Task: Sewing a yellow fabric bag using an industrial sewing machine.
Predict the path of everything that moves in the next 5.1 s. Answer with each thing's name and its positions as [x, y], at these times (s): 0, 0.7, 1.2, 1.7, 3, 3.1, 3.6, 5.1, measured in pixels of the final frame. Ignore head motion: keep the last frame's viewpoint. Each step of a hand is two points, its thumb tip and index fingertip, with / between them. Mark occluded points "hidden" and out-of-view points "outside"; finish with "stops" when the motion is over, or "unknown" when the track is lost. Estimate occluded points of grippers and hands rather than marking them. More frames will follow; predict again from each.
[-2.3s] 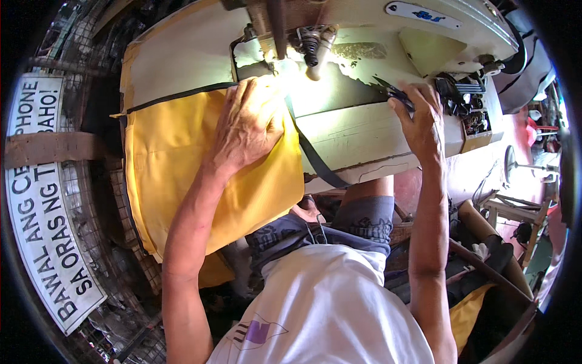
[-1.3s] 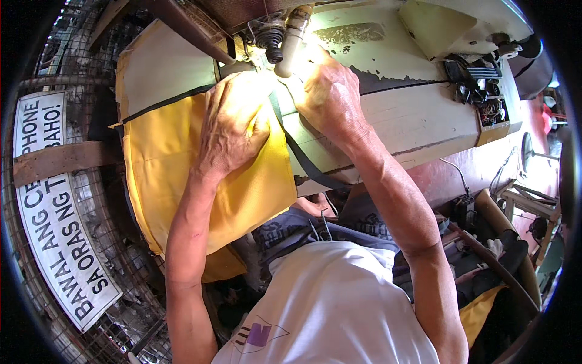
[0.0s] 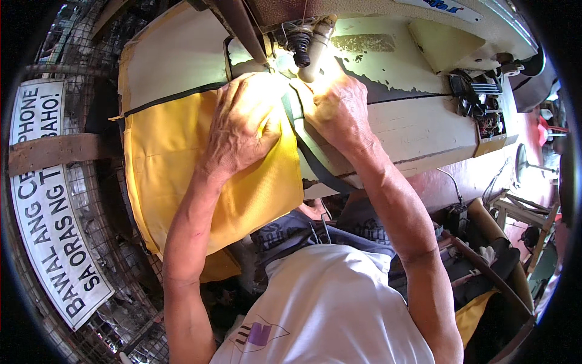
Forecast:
yellow fabric bag: [206, 166] [205, 166] [203, 169] [202, 167] [202, 176] [203, 175] [202, 178] [203, 172]
purple-handled thread snips: hidden [298, 75] [296, 71] [367, 76] [379, 94] stops
black binding tape: [307, 155] [307, 155] [307, 155] [307, 155] [302, 159] [303, 158] [302, 162] [294, 145]
left hand: [275, 113]/[278, 96] [274, 112]/[278, 92] [273, 112]/[278, 91] [272, 107]/[276, 89] [296, 196]/[296, 167] [295, 196]/[296, 167] [283, 189]/[288, 161] [276, 144]/[289, 117]
right hand: [298, 92]/[312, 90] [297, 96]/[305, 89] [297, 87]/[305, 87] [370, 85]/[378, 62] [313, 153]/[311, 139] [310, 157]/[311, 140] [311, 163]/[313, 143] [316, 190]/[302, 154]

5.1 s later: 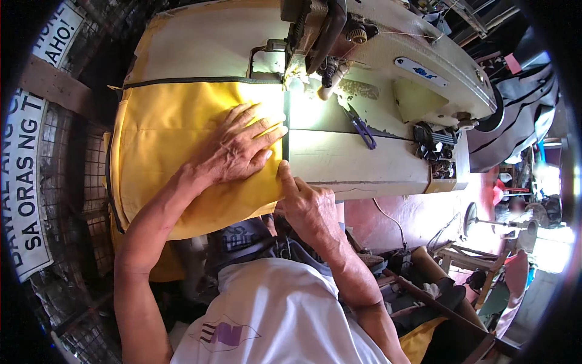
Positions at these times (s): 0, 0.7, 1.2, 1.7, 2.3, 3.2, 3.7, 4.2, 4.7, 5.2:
yellow fabric bag: [195, 153] [199, 140] [201, 132] [201, 131] [204, 139] [200, 138] [198, 136] [197, 130] [202, 109] [200, 99]
black binding tape: [286, 150] [285, 128] [285, 118] [290, 160] [294, 167] [288, 152] [287, 154] [289, 149] [286, 121] [285, 110]
left hand: [268, 147]/[286, 128] [268, 125]/[282, 104] [265, 113]/[274, 99] [263, 201]/[279, 171] [249, 206]/[277, 180] [267, 158]/[275, 138] [266, 152]/[288, 130] [274, 156]/[287, 134] [275, 124]/[285, 103] [274, 116]/[280, 104]
right hand: [290, 196]/[287, 161] [288, 164]/[286, 140] [288, 149]/[284, 126] [299, 171]/[311, 150] [299, 181]/[302, 160] [289, 189]/[293, 162] [290, 193]/[291, 165] [288, 194]/[291, 161] [286, 157]/[285, 135] [287, 143]/[285, 122]

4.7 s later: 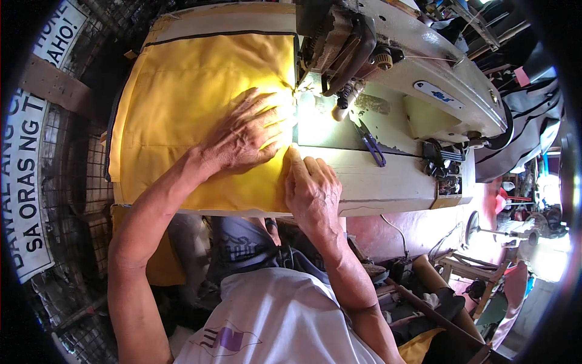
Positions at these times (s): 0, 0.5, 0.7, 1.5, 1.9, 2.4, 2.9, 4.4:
yellow fabric bag: [207, 120] [205, 109] [203, 108] [207, 113] [209, 116] [208, 117] [210, 114] [208, 94]
black binding tape: [296, 136] [296, 125] [299, 117] [301, 181] [300, 182] [296, 172] [296, 173] [296, 158]
left hand: [283, 138]/[294, 116] [282, 130]/[289, 117] [287, 126]/[297, 112] [276, 182]/[289, 166] [281, 182]/[292, 171] [280, 177]/[287, 170] [279, 168]/[303, 136] [278, 158]/[292, 141]
right hand: [294, 172]/[293, 150] [295, 157]/[293, 136] [298, 151]/[297, 130] [300, 203]/[311, 178] [297, 203]/[306, 179] [295, 207]/[303, 180] [292, 213]/[302, 183] [299, 199]/[297, 168]

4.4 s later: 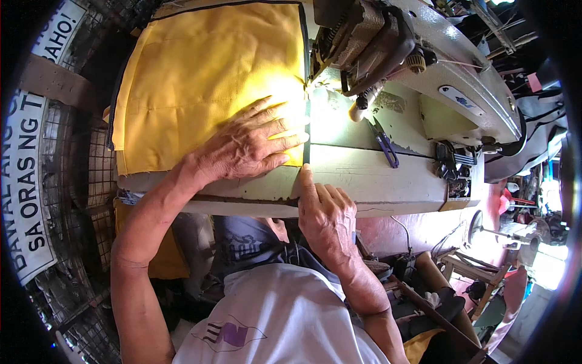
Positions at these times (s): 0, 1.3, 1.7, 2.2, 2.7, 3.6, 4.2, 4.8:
yellow fabric bag: [214, 86] [220, 52] [214, 51] [206, 53] [214, 47] [191, 110] [197, 134] [207, 143]
purple-handled thread snips: [385, 144] [385, 144] [387, 139] [414, 159] stops
black binding tape: [306, 155] [298, 135] [298, 166] [298, 166] [298, 166] [323, 190] [329, 199] [303, 197]
black sewing machine handwheel: [516, 136] [516, 136] [516, 136] [509, 123] [518, 136] [515, 144] stops
left hand: [288, 155]/[303, 138] [292, 123]/[308, 105] [294, 122]/[309, 108] [292, 121]/[307, 108] [295, 122]/[309, 109] [265, 137]/[276, 115] [289, 120]/[294, 115] [295, 162]/[287, 156]
right hand: [309, 198]/[307, 166] [308, 136]/[307, 120] [388, 154]/[393, 139] [518, 104]/[520, 99] [521, 140]/[521, 133] [324, 128]/[320, 113] [318, 128]/[312, 110] [309, 128]/[310, 120]

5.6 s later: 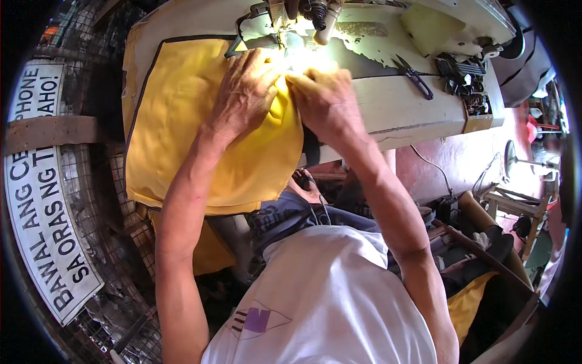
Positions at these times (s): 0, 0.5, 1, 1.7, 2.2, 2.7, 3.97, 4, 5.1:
purple-handled thread snips: [415, 77] [369, 52] [301, 51] [296, 53] [306, 53] [358, 75] stops
black binding tape: [311, 146] [317, 132] [317, 132] [317, 132] [317, 132] [293, 83] [303, 116] [303, 117] [298, 93]
left hand: [273, 83]/[286, 64] [267, 81]/[286, 63] [268, 85]/[287, 62] [273, 88]/[288, 67] [280, 82]/[288, 66] [278, 81]/[284, 69] [285, 173]/[289, 143] [285, 172]/[289, 144] [286, 117]/[289, 87]
right hand: [307, 92]/[306, 79] [385, 65]/[383, 50] [313, 66]/[322, 62] [310, 68]/[318, 65] [322, 68]/[322, 56] [305, 99]/[302, 89] [318, 108]/[317, 94] [317, 108]/[316, 95] [305, 122]/[305, 108]

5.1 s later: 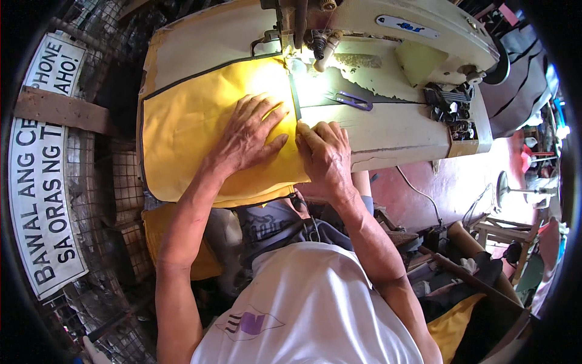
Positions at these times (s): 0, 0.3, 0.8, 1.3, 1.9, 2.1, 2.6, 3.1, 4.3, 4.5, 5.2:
yellow fabric bag: [223, 132] [221, 132] [219, 136] [220, 127] [220, 121] [222, 120] [223, 118] [216, 120] [215, 92] [217, 92] [220, 95]
black binding tape: [297, 111] [298, 115] [294, 113] [290, 98] [288, 85] [298, 103] [296, 110] [292, 107] [298, 115] stops
left hand: [285, 134]/[290, 108] [283, 137]/[299, 107] [284, 138]/[299, 111] [280, 114]/[291, 93] [275, 98]/[282, 80] [276, 100]/[282, 79] [287, 136]/[285, 111] [285, 135]/[297, 110] [283, 143]/[286, 105] [287, 157]/[290, 134] [293, 156]/[295, 134]
right hand: [301, 140]/[302, 128] [307, 140]/[306, 125] [306, 152]/[302, 129] [300, 125]/[295, 108] [298, 107]/[297, 92] [304, 116]/[308, 104] [306, 132]/[306, 124] [303, 148]/[301, 125] [308, 126]/[314, 111] [312, 137]/[315, 125] [302, 151]/[307, 130]

